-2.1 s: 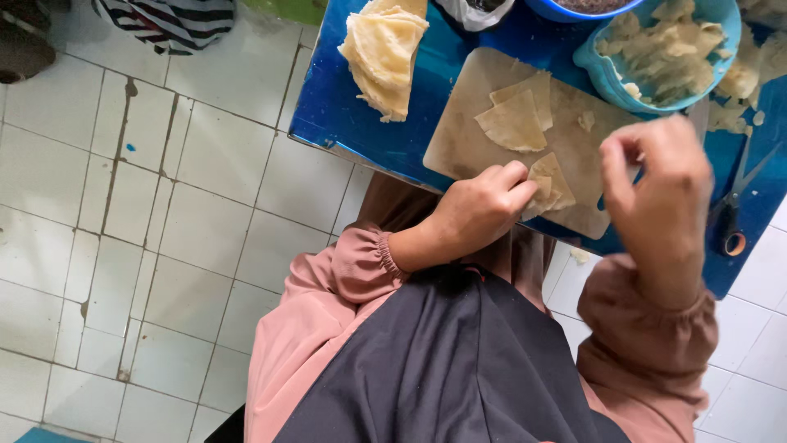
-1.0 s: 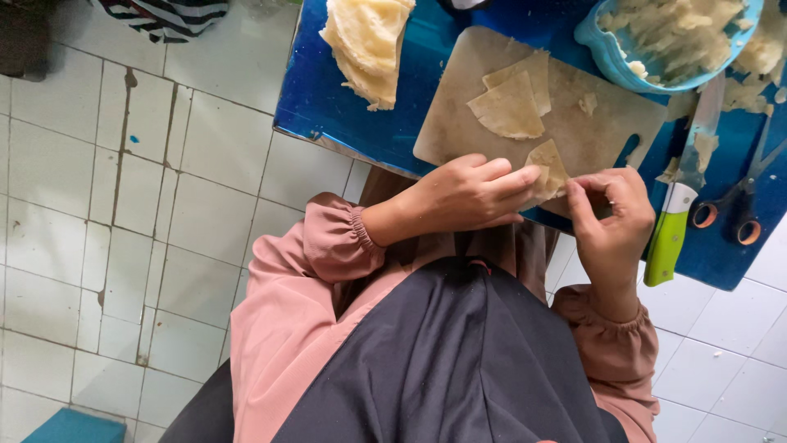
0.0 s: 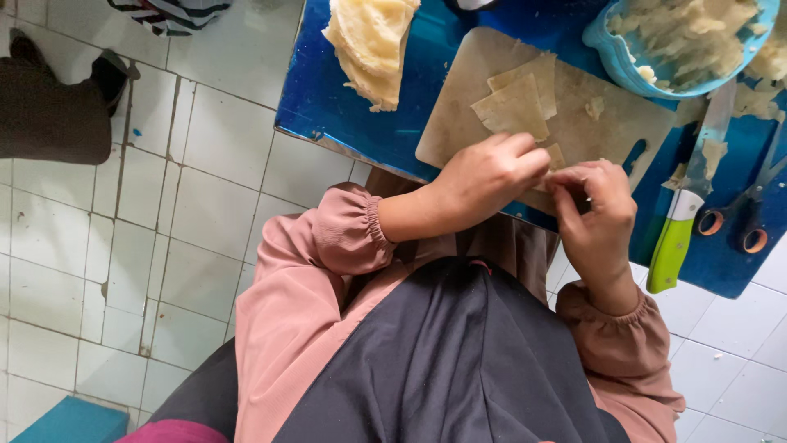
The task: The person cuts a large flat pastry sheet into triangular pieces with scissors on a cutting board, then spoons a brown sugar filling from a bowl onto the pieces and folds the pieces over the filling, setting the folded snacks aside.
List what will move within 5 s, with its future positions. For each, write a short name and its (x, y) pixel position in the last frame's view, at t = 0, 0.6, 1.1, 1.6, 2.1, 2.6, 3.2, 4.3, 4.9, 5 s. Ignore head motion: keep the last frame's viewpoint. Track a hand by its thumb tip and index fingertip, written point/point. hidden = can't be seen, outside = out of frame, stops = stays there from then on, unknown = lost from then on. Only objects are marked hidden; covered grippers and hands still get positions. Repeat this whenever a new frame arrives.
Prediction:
triangular pastry piece: (552, 160) (552, 164) (554, 161) (549, 152) (558, 139) (569, 124) hidden hidden hidden hidden
triangular pastry piece: (512, 110) (512, 110) (512, 110) (512, 110) (512, 110) (512, 110) (512, 110) (556, 146) stops
left hand: (536, 181)/(533, 170) (540, 167)/(539, 154) (535, 165)/(531, 158) (527, 175)/(543, 157) (531, 160)/(550, 127) (499, 107)/(505, 51) (510, 75)/(506, 60) (534, 135)/(527, 124) (537, 145)/(551, 114) (542, 144)/(552, 107)
right hand: (554, 183)/(558, 178) (553, 181)/(559, 177) (556, 178)/(561, 173) (552, 173)/(559, 166) (558, 166)/(564, 152) (582, 132)/(593, 123) (670, 102)/(670, 78) outside outside outside

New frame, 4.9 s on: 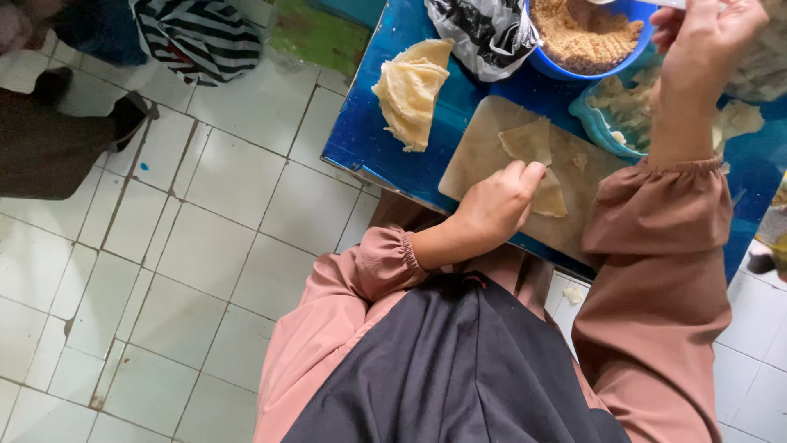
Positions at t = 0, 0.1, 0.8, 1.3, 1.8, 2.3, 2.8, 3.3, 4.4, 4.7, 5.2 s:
triangular pastry piece: (548, 194) (552, 196) (544, 201) (550, 199) (552, 201) (544, 196) (539, 193) (539, 185) (543, 187) (543, 183) (544, 177)
white plastic spoon: (652, 2) (666, 11) (580, 214) (549, 219) hidden hidden hidden hidden hidden hidden hidden
left hand: (529, 197)/(540, 172) (533, 196)/(541, 167) (520, 190)/(526, 167) (524, 191)/(528, 166) (535, 200)/(532, 187) (519, 214)/(534, 200) (519, 210)/(534, 197) (519, 214)/(522, 204) (528, 192)/(534, 176) (521, 192)/(529, 182) (529, 188)/(550, 162)
right hand: outside outside (627, 232)/(604, 222) (549, 258)/(551, 245) (608, 40)/(621, 37) (554, 215)/(566, 213) (545, 209)/(553, 198) (539, 203)/(550, 203) (538, 211)/(543, 194) (539, 201)/(544, 188) (538, 194)/(549, 185)

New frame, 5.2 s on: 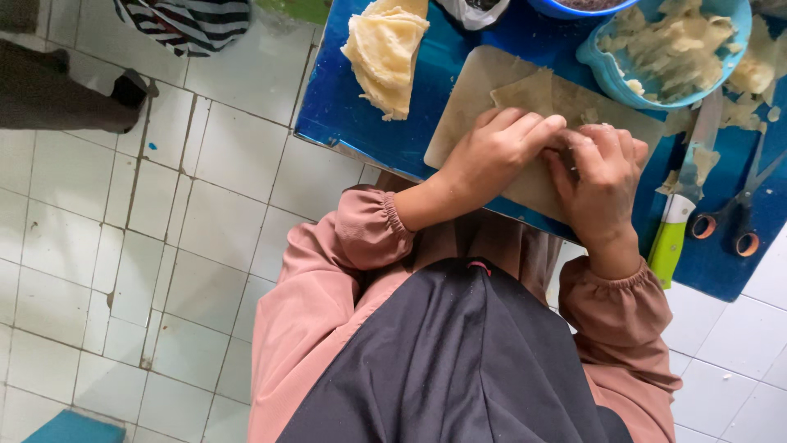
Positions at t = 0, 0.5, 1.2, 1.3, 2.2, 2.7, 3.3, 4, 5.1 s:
triangular pastry piece: (549, 139) (551, 132) outside hidden hidden hidden hidden hidden hidden
triangular pastry piece: (526, 94) (526, 94) (541, 99) (542, 100) (524, 113) (519, 116) (518, 113) stops
white plastic spoon: hidden hidden outside outside outside outside (579, 112) (580, 107) outside
left hand: (538, 149)/(563, 117) (530, 156)/(546, 129) (515, 102)/(519, 77) (520, 103)/(516, 81) (517, 107)/(507, 101) (505, 122)/(503, 110) (501, 116)/(491, 108) (517, 115)/(512, 110) (503, 132)/(509, 124)
right hand: (550, 155)/(561, 144) (563, 152)/(565, 142) (727, 92)/(742, 88) (741, 72)/(754, 69) unknown

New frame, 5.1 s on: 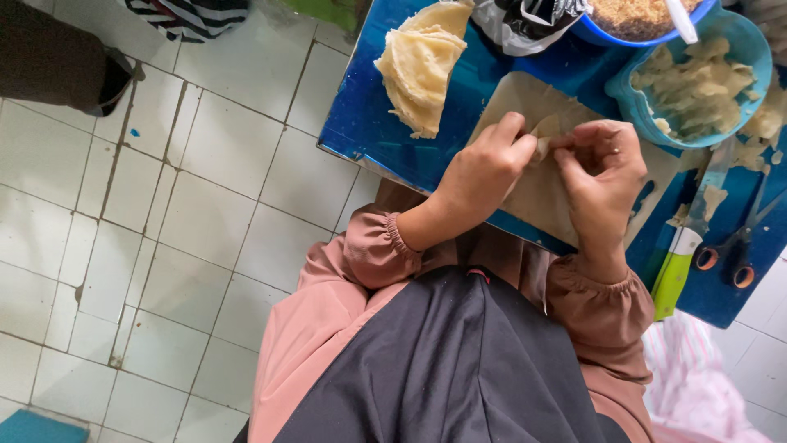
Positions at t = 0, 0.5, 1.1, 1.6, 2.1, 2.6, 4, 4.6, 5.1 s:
triangular pastry piece: (546, 135) (545, 134) (546, 139) (545, 134) (553, 127) (561, 120) hidden hidden hidden
left hand: (520, 154)/(527, 146) (514, 160)/(517, 153) (519, 139)/(520, 134) (537, 123)/(537, 111) (548, 118)/(562, 103) (528, 137)/(545, 110) (427, 81)/(415, 42) (413, 46)/(401, 39) (408, 38)/(389, 39)
right hand: (563, 148)/(580, 136) (543, 162)/(547, 152) (547, 150)/(554, 146) (555, 137)/(555, 129) (546, 135)/(553, 133) (558, 139)/(562, 123) (729, 29)/(734, 21) (406, 26)/(417, 22) (404, 29)/(404, 23)

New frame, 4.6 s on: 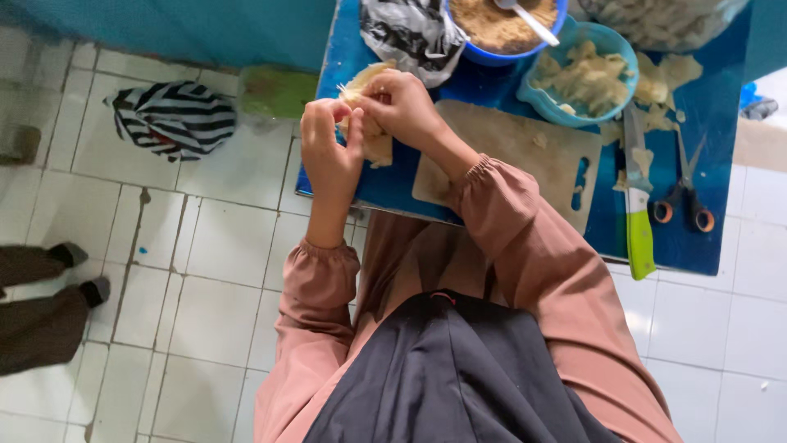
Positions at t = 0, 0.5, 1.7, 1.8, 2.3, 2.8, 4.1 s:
triangular pastry piece: hidden hidden (485, 185) (512, 174) (484, 154) (467, 140) hidden
triangular pastry piece: hidden hidden (433, 179) (424, 181) (445, 146) (427, 114) (445, 151)
left hand: (360, 111)/(349, 107) (354, 105)/(340, 110) (421, 181)/(435, 167) (416, 184)/(428, 170) (463, 153)/(454, 134) (440, 132)/(430, 124) (334, 125)/(320, 113)
right hand: (353, 100)/(362, 96) (349, 99)/(350, 96) (508, 180)/(503, 173) (531, 173)/(530, 167) (508, 152)/(496, 143) (481, 140)/(491, 136) (421, 141)/(420, 135)

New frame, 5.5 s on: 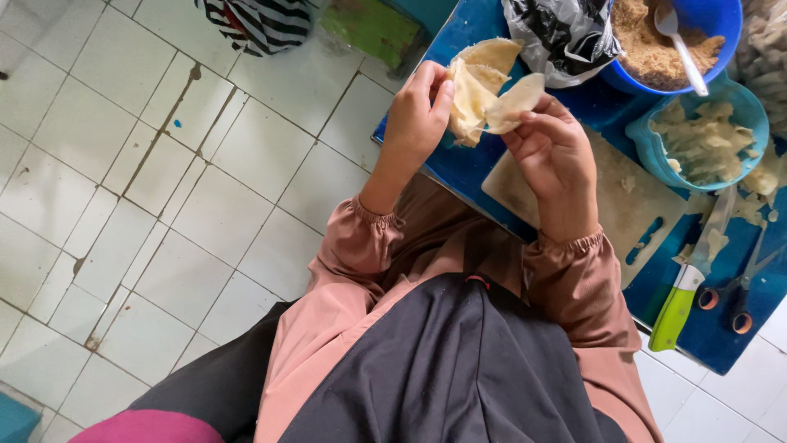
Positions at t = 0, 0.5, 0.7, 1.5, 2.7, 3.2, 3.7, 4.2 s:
triangular pastry piece: (515, 103) (625, 175) (551, 170) (556, 182) stops
left hand: (449, 82)/(443, 81) (472, 63)/(468, 47) (487, 107)/(491, 78) (530, 183)/(537, 171) (526, 182)/(538, 166) (527, 185)/(537, 171) (531, 183)/(537, 170) (527, 176)/(535, 164)
right hand: (528, 115)/(526, 94) (633, 182)/(637, 173) (546, 192)/(545, 175) (655, 171)/(661, 161) (599, 184)/(561, 151) (592, 174)/(572, 133) (590, 172)/(573, 129) (667, 202)/(675, 168)

